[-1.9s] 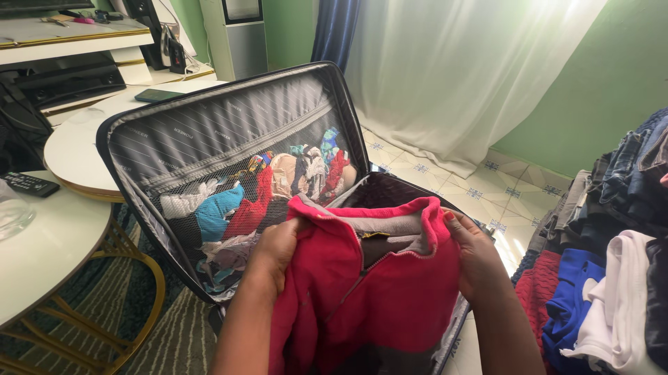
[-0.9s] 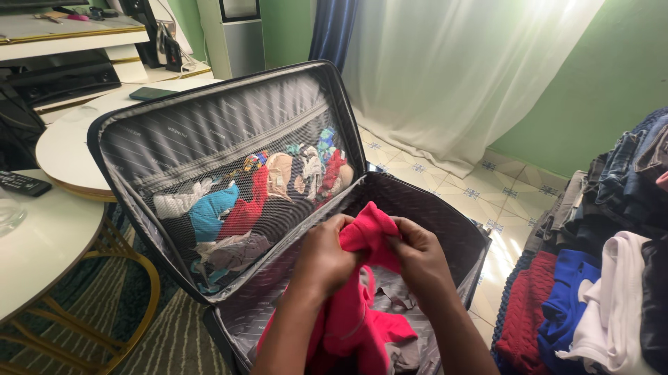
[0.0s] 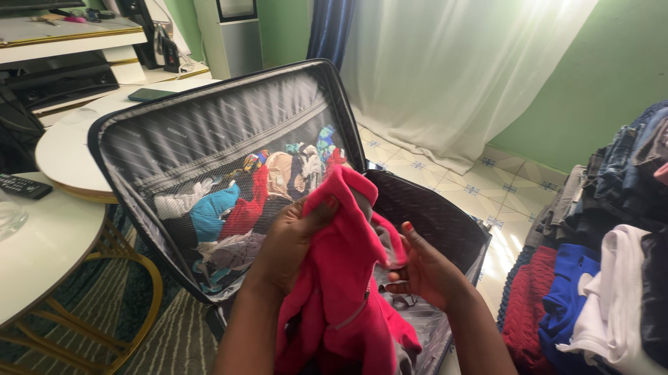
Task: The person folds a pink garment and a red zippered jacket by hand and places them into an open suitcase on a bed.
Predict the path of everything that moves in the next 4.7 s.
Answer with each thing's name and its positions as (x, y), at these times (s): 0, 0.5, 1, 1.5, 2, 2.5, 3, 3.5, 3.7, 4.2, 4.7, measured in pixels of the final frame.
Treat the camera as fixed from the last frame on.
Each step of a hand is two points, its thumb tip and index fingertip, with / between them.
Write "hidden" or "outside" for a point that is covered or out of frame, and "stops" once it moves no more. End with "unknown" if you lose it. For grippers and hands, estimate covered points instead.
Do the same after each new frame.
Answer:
red and gray zippered fleece jacket: (339, 286) (367, 251) (352, 261) (328, 295) (318, 285) (355, 282) (375, 296) (370, 292) (370, 293) (378, 291) (339, 284)
left hand: (331, 200)/(346, 201) (286, 195)/(294, 180) (296, 193)/(307, 192) (312, 208)/(335, 214) (272, 201)/(284, 198) (340, 235)/(303, 196) (376, 264)/(373, 255) (362, 224)/(378, 229) (371, 226)/(382, 238) (368, 235)/(369, 238) (333, 222)/(342, 222)
right hand: (407, 238)/(390, 248) (453, 202)/(450, 187) (431, 215)/(430, 193) (358, 286)/(336, 262) (373, 274)/(361, 263) (370, 244)/(364, 245) (392, 229)/(381, 230) (391, 225)/(379, 231) (384, 229)/(382, 237) (437, 222)/(432, 222) (405, 224)/(391, 224)

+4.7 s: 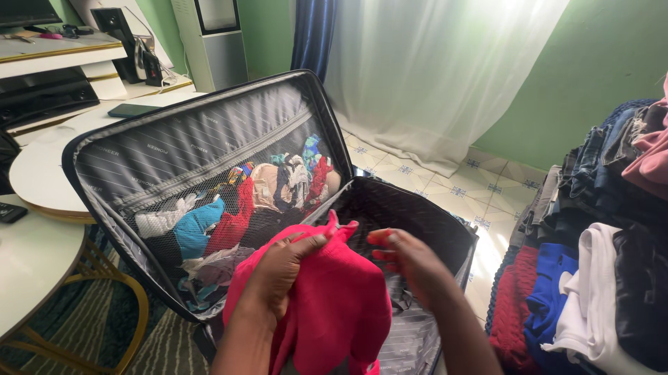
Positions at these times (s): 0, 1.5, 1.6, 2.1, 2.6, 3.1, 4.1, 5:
red and gray zippered fleece jacket: (329, 297) (362, 307) (362, 307) (361, 309) (360, 307) (358, 303) (364, 298) (341, 306)
left hand: (320, 235)/(329, 233) (353, 255)/(353, 252) (352, 251)/(356, 250) (365, 245)/(366, 250) (363, 246)/(365, 252) (355, 244)/(357, 248) (333, 230)/(320, 254) (300, 235)/(307, 217)
right hand: (393, 232)/(379, 233) (382, 245)/(375, 242) (379, 245)/(373, 243) (383, 234)/(377, 237) (408, 227)/(403, 228) (415, 222)/(402, 224) (414, 255)/(431, 244) (369, 257)/(360, 253)

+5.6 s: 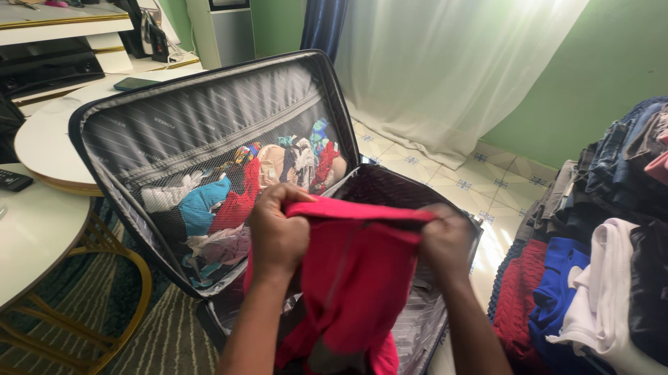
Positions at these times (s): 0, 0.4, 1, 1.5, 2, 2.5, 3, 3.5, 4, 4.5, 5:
red and gray zippered fleece jacket: (353, 279) (361, 269) (364, 275) (358, 273) (410, 281) (374, 262) (361, 257) (366, 271) (361, 273) (360, 286) (357, 280)
left hand: (296, 216)/(309, 202) (298, 209)/(307, 198) (351, 229)/(334, 207) (340, 226)/(317, 210) (347, 313)/(322, 232) (267, 208)/(266, 192) (284, 201)/(268, 206) (297, 213)/(299, 233) (306, 226)/(312, 234) (307, 245)/(292, 212) (318, 211)/(302, 216)
right hand: (432, 228)/(415, 216) (448, 200)/(430, 192) (402, 211)/(391, 195) (395, 232)/(382, 219) (469, 197)/(451, 186) (487, 194)/(482, 195) (464, 198)/(457, 195) (459, 210)/(447, 207) (437, 205)/(421, 203) (430, 224)/(416, 208) (398, 254)/(384, 219)

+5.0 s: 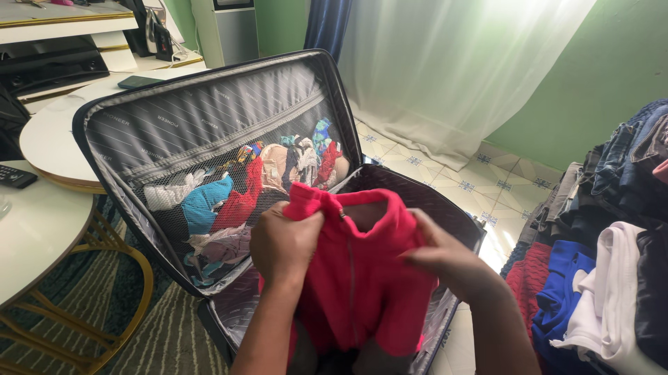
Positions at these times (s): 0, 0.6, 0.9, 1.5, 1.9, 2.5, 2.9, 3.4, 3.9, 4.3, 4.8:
red and gray zippered fleece jacket: (360, 279) (362, 275) (361, 276) (374, 288) (368, 286) (368, 282) (362, 280) (372, 274) (356, 272) (348, 266) (396, 247)
left hand: (322, 210)/(305, 215) (335, 211)/(312, 216) (330, 213)/(313, 221) (373, 250)/(372, 251) (362, 236)/(365, 247) (361, 233)/(361, 245) (369, 240)/(364, 228) (337, 216)/(340, 227) (341, 186)/(364, 201) (352, 199)/(352, 181) (381, 224)/(349, 166)
right hand: (402, 254)/(387, 219) (410, 207)/(398, 216) (408, 208)/(394, 215) (404, 207)/(385, 218) (388, 229)/(383, 216) (405, 219)/(399, 216) (414, 222)/(400, 222) (428, 212)/(425, 210) (356, 218)/(355, 189) (394, 226)/(399, 205) (420, 187)/(427, 179)

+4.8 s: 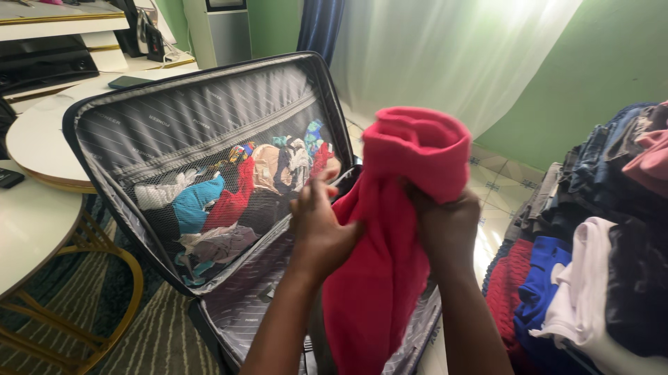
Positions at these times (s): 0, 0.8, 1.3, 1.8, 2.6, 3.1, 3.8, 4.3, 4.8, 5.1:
red and gray zippered fleece jacket: (384, 245) (440, 233) (447, 250) (409, 228) (402, 241) (406, 252) (373, 255) (346, 256) (371, 259) (406, 234)
left hand: (370, 223)/(339, 167) (388, 270)/(396, 252) (381, 257)/(393, 252) (325, 204)/(341, 200) (337, 241)/(340, 213) (365, 267)/(389, 251) (388, 252)/(397, 237) (361, 222)/(371, 201) (363, 239)/(360, 207) (344, 311)/(325, 270)
right hand: (407, 187)/(414, 179) (497, 197)/(484, 171) (511, 199)/(488, 176) (470, 173)/(473, 159) (463, 176)/(476, 157) (460, 174)/(472, 167) (407, 188)/(396, 170) (360, 241)/(365, 182) (408, 197)/(415, 187) (442, 186)/(445, 190)

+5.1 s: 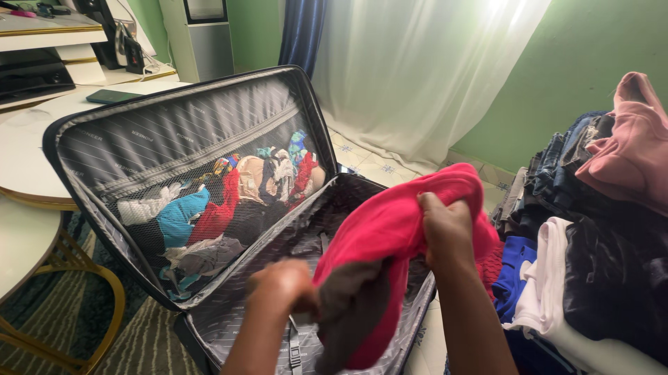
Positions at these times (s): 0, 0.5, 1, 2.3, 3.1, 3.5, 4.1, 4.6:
red and gray zippered fleece jacket: (388, 240) (382, 218) (379, 238) (372, 240) (363, 230) (354, 232) (330, 253) (321, 254)
left hand: (331, 316)/(313, 277) (353, 249)/(325, 215) (356, 266)/(361, 253) (360, 284)/(348, 287) (325, 224)/(341, 221) (300, 209)/(318, 204) (286, 207)/(306, 202) (250, 199)/(271, 187)
right hand: (421, 193)/(423, 196) (431, 185)/(442, 179) (409, 190)/(417, 184) (420, 184)/(417, 183) (422, 177)/(413, 177) (423, 179)/(436, 170) (382, 219)/(367, 244) (368, 223)/(351, 220)

